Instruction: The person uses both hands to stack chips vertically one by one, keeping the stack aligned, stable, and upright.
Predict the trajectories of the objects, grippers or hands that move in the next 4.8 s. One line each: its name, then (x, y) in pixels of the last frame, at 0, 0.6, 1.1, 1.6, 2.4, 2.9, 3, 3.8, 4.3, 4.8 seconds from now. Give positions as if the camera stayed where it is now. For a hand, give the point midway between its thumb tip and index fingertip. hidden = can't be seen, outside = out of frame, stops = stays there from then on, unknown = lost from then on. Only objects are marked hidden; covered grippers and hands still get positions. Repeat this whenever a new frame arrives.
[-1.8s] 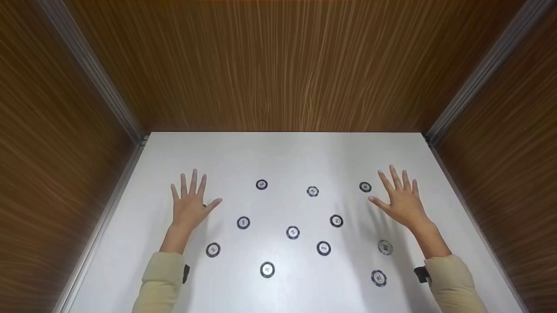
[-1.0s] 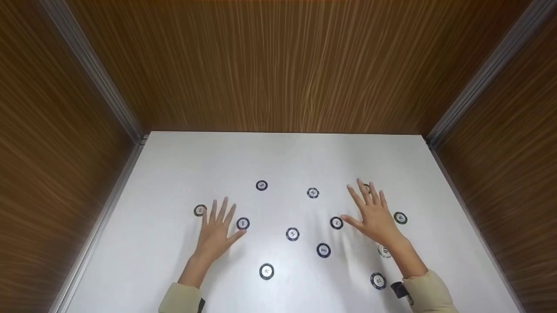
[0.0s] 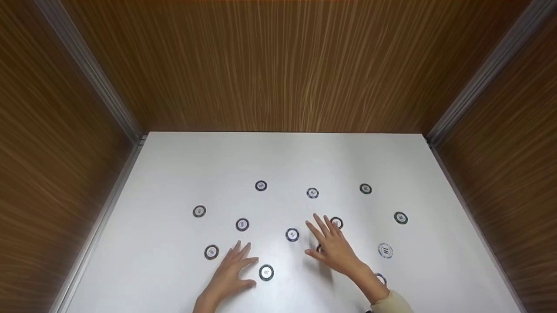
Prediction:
dark green poker chip: (266, 272) (266, 272) (269, 271) (274, 266) (281, 252) (282, 251) (281, 251) (282, 251) stops
dark purple poker chip: (321, 250) (321, 250) (323, 250) (323, 251) (322, 251) (322, 251) (322, 251) (322, 250) (318, 244) (307, 238)
left hand: (262, 268) (268, 271) (272, 269) (278, 263) (285, 250) (284, 250) (284, 249) (286, 249) stops
right hand: (311, 234) (323, 237) (322, 248) (321, 250) (321, 248) (321, 248) (322, 248) (324, 248) (320, 243) (307, 237)

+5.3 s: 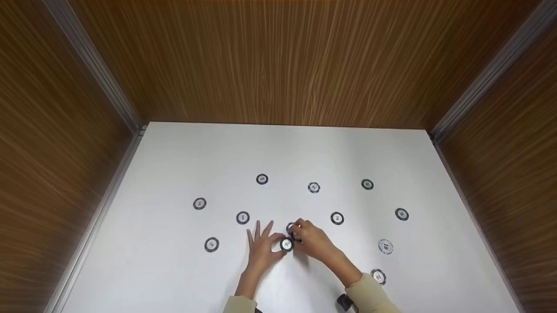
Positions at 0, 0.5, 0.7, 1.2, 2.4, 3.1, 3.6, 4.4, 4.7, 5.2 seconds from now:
dark purple poker chip: (296, 237) (290, 241) (289, 242) stops
right hand: (295, 235) (291, 239) (291, 239) (288, 241) (290, 242) (290, 241) (301, 240) (355, 258) (372, 272) (378, 274)

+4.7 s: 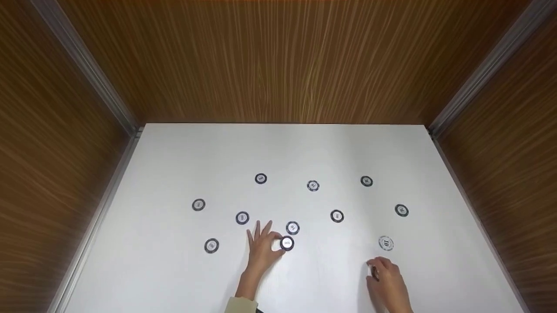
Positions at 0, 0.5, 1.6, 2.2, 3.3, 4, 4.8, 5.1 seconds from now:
blue and white poker chip: (376, 273) (378, 274) (343, 244) (320, 234) (299, 238) (292, 243) stops
right hand: (373, 269) (379, 271) (342, 242) (318, 234) (300, 237) (294, 239) stops

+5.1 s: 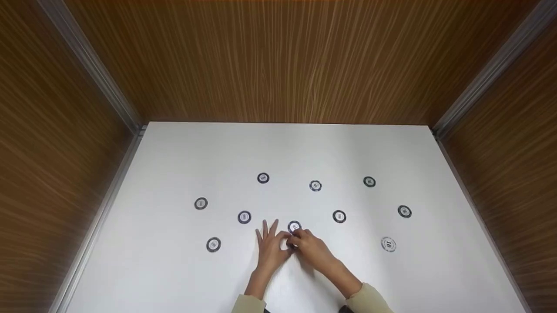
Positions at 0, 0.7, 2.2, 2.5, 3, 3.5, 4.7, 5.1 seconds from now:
blue and white poker chip: (293, 244) (294, 243) (296, 242) (297, 242) (296, 242) (297, 242) (303, 233) (303, 233)
left hand: (297, 241) (298, 242) (298, 242) (298, 242) (298, 242) (298, 242) (304, 232) (305, 232)
right hand: (296, 242) (297, 238) (315, 240) (322, 235) (337, 222) (338, 216) stops

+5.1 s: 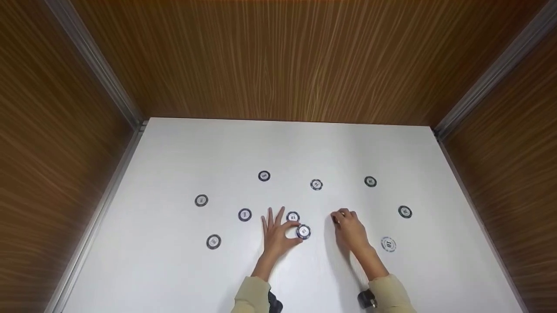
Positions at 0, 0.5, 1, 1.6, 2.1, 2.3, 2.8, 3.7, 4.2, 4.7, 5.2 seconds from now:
black poker chip: (336, 218) (334, 219) (313, 224) (302, 231) (301, 231) (301, 232) (301, 232) (300, 233) (301, 235) stops
right hand: (339, 216) (338, 218) (314, 222) (304, 230) (304, 231) (304, 231) (304, 230) (303, 231) (301, 233) (303, 223) (292, 217)

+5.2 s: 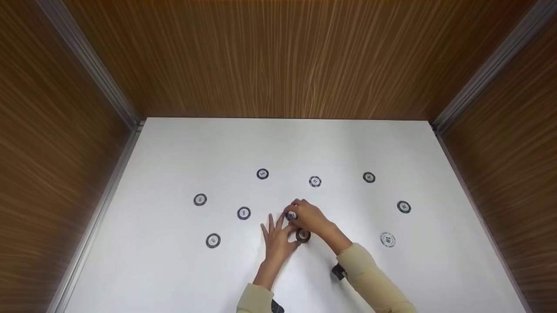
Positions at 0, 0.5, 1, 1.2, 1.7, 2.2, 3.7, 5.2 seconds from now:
black poker chip: (303, 235) (303, 236) (304, 236) (304, 235) (304, 231) (301, 223) hidden hidden
blue and white poker chip: (292, 215) (292, 215) (294, 213) (297, 212) (304, 212) (307, 215) (300, 222) (301, 221)
left hand: (304, 232) (307, 233) (307, 233) (307, 234) (306, 230) (304, 221) stops
right hand: (291, 214) (292, 213) (296, 211) (299, 210) (305, 210) (306, 212) (302, 220) (310, 219)

